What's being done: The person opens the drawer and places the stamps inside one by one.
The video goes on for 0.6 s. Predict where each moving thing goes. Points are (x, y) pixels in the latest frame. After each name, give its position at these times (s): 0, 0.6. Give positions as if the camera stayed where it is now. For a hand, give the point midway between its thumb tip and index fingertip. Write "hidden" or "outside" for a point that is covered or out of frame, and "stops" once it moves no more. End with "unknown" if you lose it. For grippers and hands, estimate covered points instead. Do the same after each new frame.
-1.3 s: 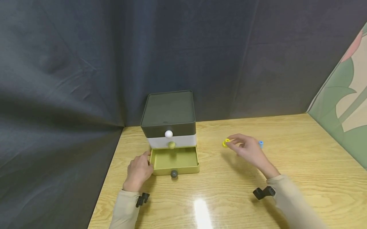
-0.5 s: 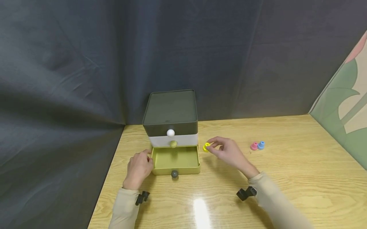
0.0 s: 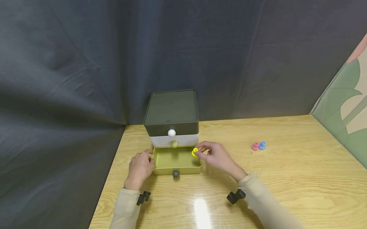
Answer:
yellow stamp: (195, 152) (184, 152)
right hand: (199, 152) (188, 153)

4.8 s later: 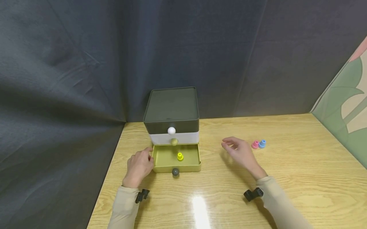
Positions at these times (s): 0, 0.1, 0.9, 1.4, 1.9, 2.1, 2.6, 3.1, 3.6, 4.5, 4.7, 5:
pink stamp: (255, 144) (255, 144) (255, 144) (255, 144) (255, 144) (255, 144) (252, 144) (245, 143) (236, 144) (216, 146) (211, 147) (204, 148)
right hand: (227, 143) (230, 143) (253, 140) (259, 141) (259, 142) (259, 142) (257, 141) (250, 140) (240, 142) (221, 146) (216, 147) (209, 148)

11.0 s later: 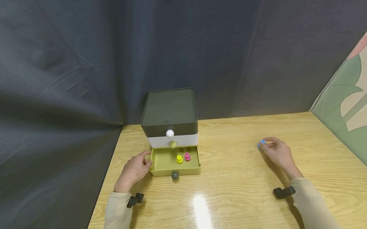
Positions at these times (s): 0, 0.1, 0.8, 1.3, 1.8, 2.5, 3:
blue stamp: (261, 144) (261, 144) (257, 144) (249, 144) (239, 144) (218, 148) (202, 151)
right hand: (265, 142) (265, 142) (262, 141) (253, 142) (243, 143) (221, 147) (205, 151)

